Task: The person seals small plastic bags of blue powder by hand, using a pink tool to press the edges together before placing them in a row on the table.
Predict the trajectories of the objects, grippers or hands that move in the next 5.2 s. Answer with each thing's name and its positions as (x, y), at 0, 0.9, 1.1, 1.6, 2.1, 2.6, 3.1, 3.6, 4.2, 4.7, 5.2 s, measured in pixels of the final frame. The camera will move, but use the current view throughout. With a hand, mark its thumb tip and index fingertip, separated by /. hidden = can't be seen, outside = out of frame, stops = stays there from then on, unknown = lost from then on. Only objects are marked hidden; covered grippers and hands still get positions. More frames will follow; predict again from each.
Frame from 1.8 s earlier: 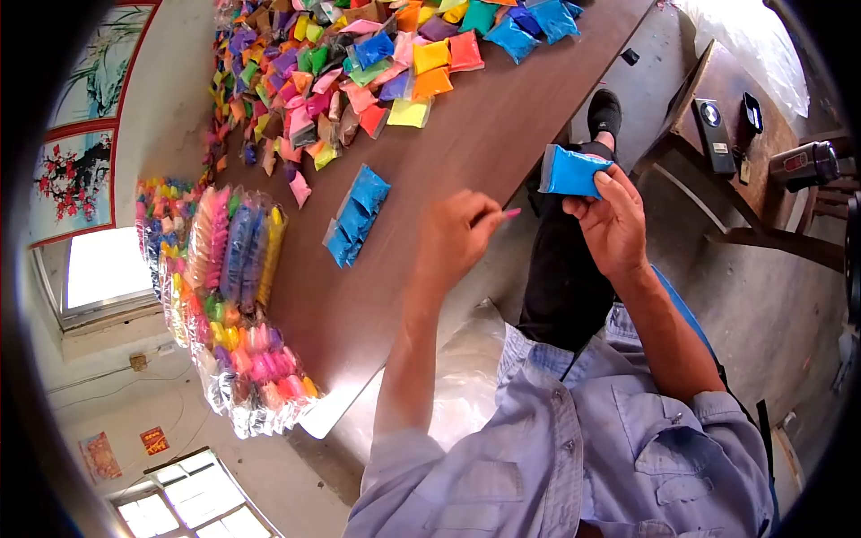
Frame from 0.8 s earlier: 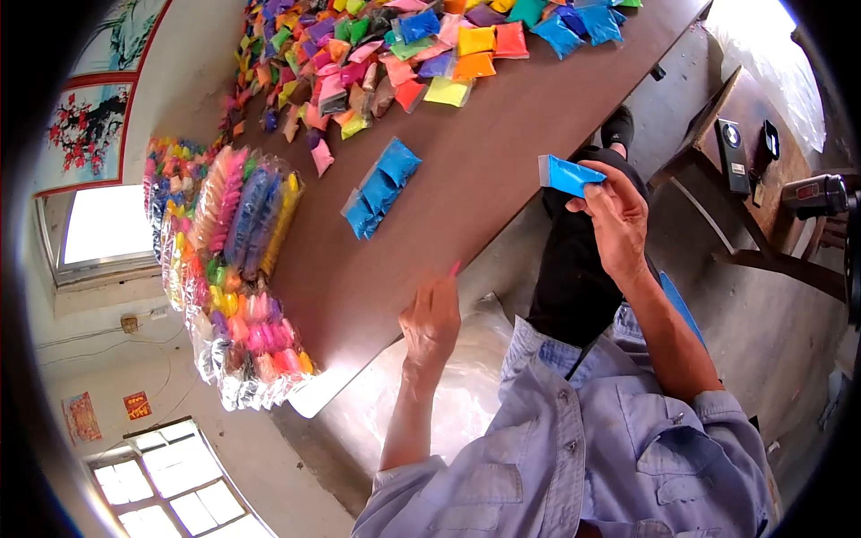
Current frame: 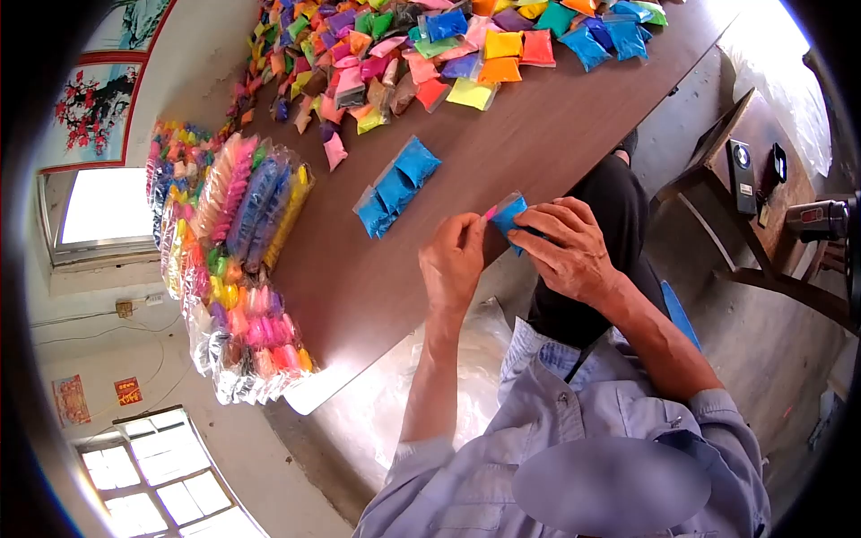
small pink tool: (490, 214) (522, 208) (517, 186) (504, 199) (500, 200) (528, 187) (526, 208) (519, 210) (504, 198) (493, 175) (494, 194)
small bag of blue powder: (511, 221) (525, 212) stops
left hand: (481, 220)/(475, 218) (512, 209)/(506, 210) (508, 192)/(502, 192) (490, 207)/(485, 208) (487, 206)/(485, 208) (512, 191)/(507, 190) (514, 211)/(506, 212) (507, 215)/(501, 218) (497, 203)/(490, 204) (488, 183)/(479, 183) (486, 204)/(481, 206)
right hand: (532, 250)/(517, 237) (543, 262)/(523, 235) (540, 261)/(523, 236) (538, 247)/(526, 217) (541, 233)/(525, 219) (541, 234)/(526, 216) (544, 233)/(530, 216) (544, 231)/(531, 212) (541, 234)/(530, 214) (541, 234)/(528, 211) (532, 236)/(533, 208)

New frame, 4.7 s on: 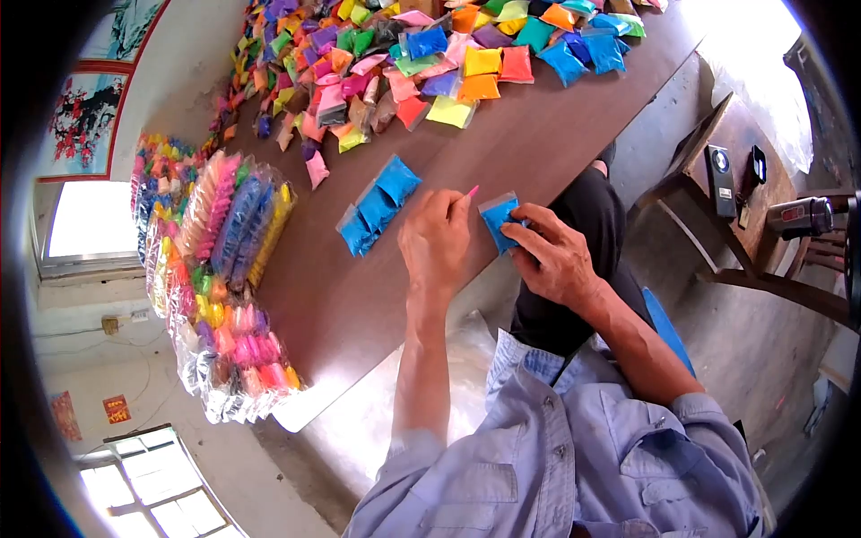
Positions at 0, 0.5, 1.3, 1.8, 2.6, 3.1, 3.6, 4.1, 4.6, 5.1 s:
small pink tool: (472, 192) (474, 211) (490, 223) (480, 226) (495, 230) (491, 232) (463, 231) (472, 230) (465, 210) (474, 207)
left hand: (468, 200)/(459, 201) (466, 221)/(461, 223) (483, 230)/(477, 233) (472, 235)/(467, 237) (490, 241)/(484, 243) (487, 241)/(480, 245) (462, 239)/(456, 240) (468, 241)/(463, 246) (462, 222)/(457, 226) (476, 214)/(469, 224)
right hand: (521, 249)/(508, 227) (513, 251)/(512, 224) (510, 247)/(511, 218) (510, 243)/(508, 215) (508, 234)/(510, 216) (507, 236)/(512, 218) (508, 235)/(513, 222) (508, 241)/(516, 229) stops

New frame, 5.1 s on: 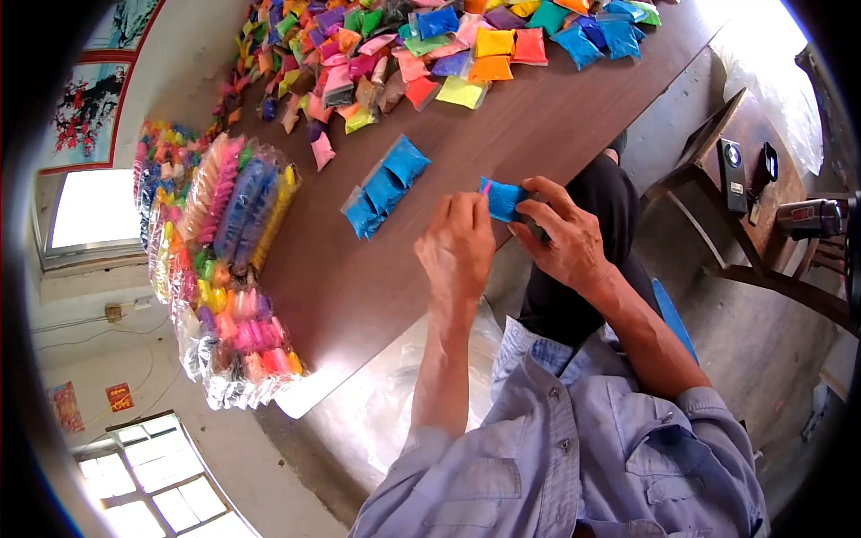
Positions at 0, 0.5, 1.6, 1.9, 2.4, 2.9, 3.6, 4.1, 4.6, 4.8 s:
small pink tool: (486, 190) (496, 186) (459, 220) (464, 221) (459, 222) (510, 208) (505, 196) (523, 194) (524, 206) (516, 214)
small bag of blue powder: (503, 200) (506, 201) (498, 198) (500, 204) (504, 207) (523, 205) (519, 214) (518, 211) stops
left hand: (487, 197)/(480, 206) (494, 193)/(487, 203) (455, 232)/(449, 237) (459, 234)/(452, 238) (455, 235)/(449, 239) (506, 219)/(497, 222) (496, 205)/(491, 211) (517, 202)/(511, 209) (519, 217)/(514, 220) (514, 226)/(509, 229)
right hand: (517, 226)/(526, 208) (519, 226)/(526, 209) (527, 239)/(519, 222) (526, 239)/(519, 227) (527, 237)/(525, 231) (541, 210)/(549, 203) (539, 218)/(543, 219) (539, 216)/(541, 223) (540, 210)/(543, 218) (544, 208)/(546, 216)

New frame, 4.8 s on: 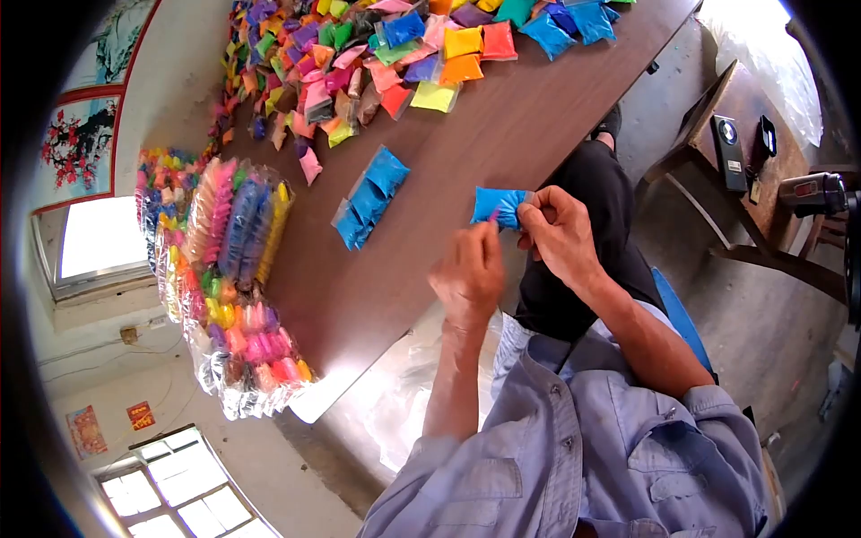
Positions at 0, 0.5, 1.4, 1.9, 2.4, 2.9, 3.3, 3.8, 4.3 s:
small pink tool: (494, 215) (486, 213) (465, 217) (444, 224) (433, 234) stops
small bag of blue powder: (499, 207) (500, 205) (503, 204) (510, 199) (506, 201) (505, 209) (545, 177) (488, 201) (464, 209)
left hand: (493, 228)/(488, 231) (484, 226)/(481, 233) (466, 228)/(461, 236) (442, 240)/(438, 243) (431, 246)/(426, 251) (429, 247)/(424, 252) (431, 242)/(427, 247) (431, 241)/(425, 245) (424, 242)/(419, 244)
right hand: (523, 207)/(526, 215) (521, 205)/(526, 214) (524, 204)/(528, 212) (531, 196)/(533, 203) (527, 203)/(530, 204) (532, 218)/(535, 211) (567, 182)/(569, 187) (511, 182)/(512, 171) (484, 218)/(474, 191)

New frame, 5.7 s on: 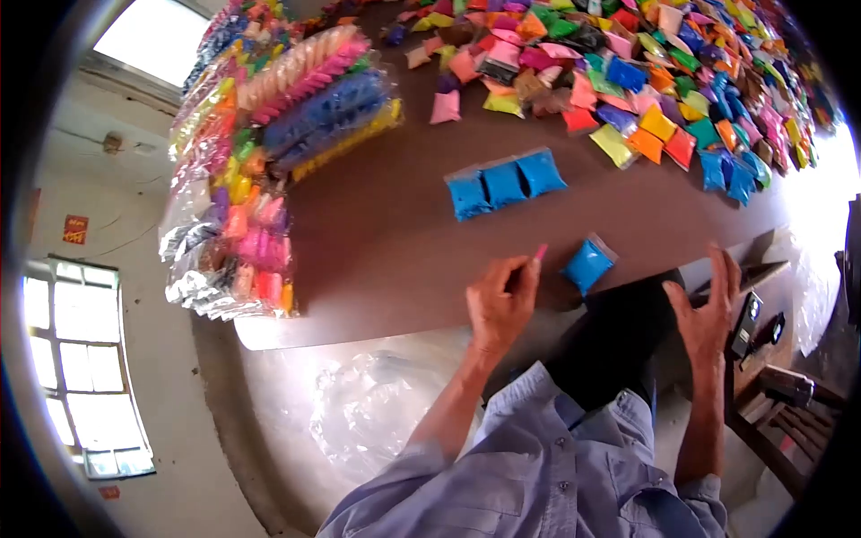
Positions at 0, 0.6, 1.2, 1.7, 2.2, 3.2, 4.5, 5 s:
small pink tool: (540, 253) (434, 247) (430, 245) (430, 247) (431, 243) stops
small bag of blue powder: (588, 264) (541, 257) (485, 244) stops
small bag of blue powder: (712, 169) (712, 169) (712, 169) (712, 169) (712, 169) (645, 233) (655, 232) (655, 236)
left hand: (532, 262)/(528, 260) (429, 256)/(425, 261) (424, 254)/(424, 259) (423, 253)/(423, 259) (426, 250)/(427, 262) stops
right hand: (682, 281)/(708, 249) (550, 286)/(546, 265) (502, 265)/(490, 251) (501, 270)/(495, 250) (722, 190)/(729, 174) (636, 257)/(655, 215) (633, 281)/(654, 238) (652, 269)/(667, 229)

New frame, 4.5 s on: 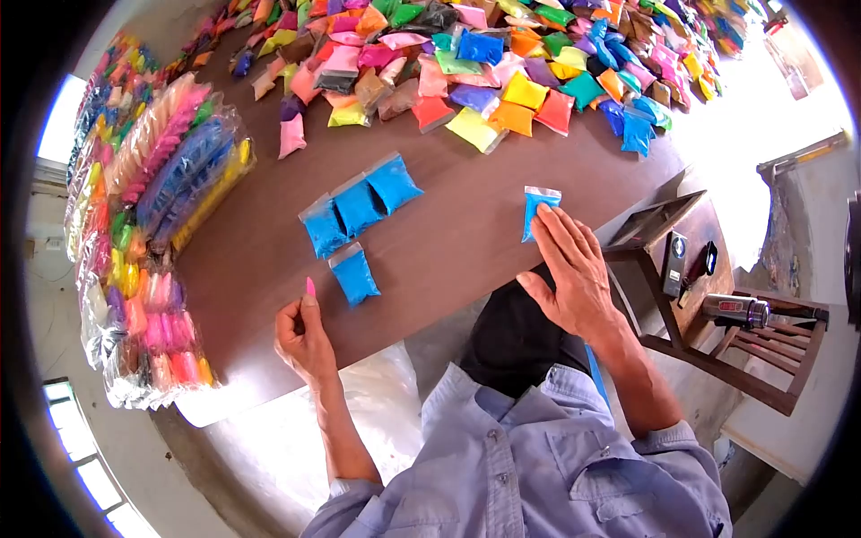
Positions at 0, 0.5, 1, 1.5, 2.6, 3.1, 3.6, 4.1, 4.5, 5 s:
small pink tool: (311, 288) (311, 288) (310, 288) (311, 288) (406, 287) (500, 274) (498, 259) (529, 247) (534, 254) (492, 261)
small bag of blue powder: (540, 213) (539, 219) (538, 216) (534, 225) (511, 267) (513, 274) (510, 273) (513, 279) (516, 283) (509, 276)
left hand: (306, 296)/(307, 303) (306, 297)/(308, 302) (306, 297)/(307, 300) (306, 296)/(308, 303) (391, 299)/(389, 298) (489, 282)/(480, 279) (487, 269)/(479, 266) (517, 247)/(512, 246) (519, 252)/(512, 253) (482, 266)/(474, 265)
right hand: (524, 273)/(538, 222) (542, 257)/(550, 211) (527, 255)/(540, 211) (525, 266)/(539, 214) (518, 294)/(508, 275) (519, 309)/(516, 289) (518, 312)/(514, 289) (517, 307)/(519, 292) stops

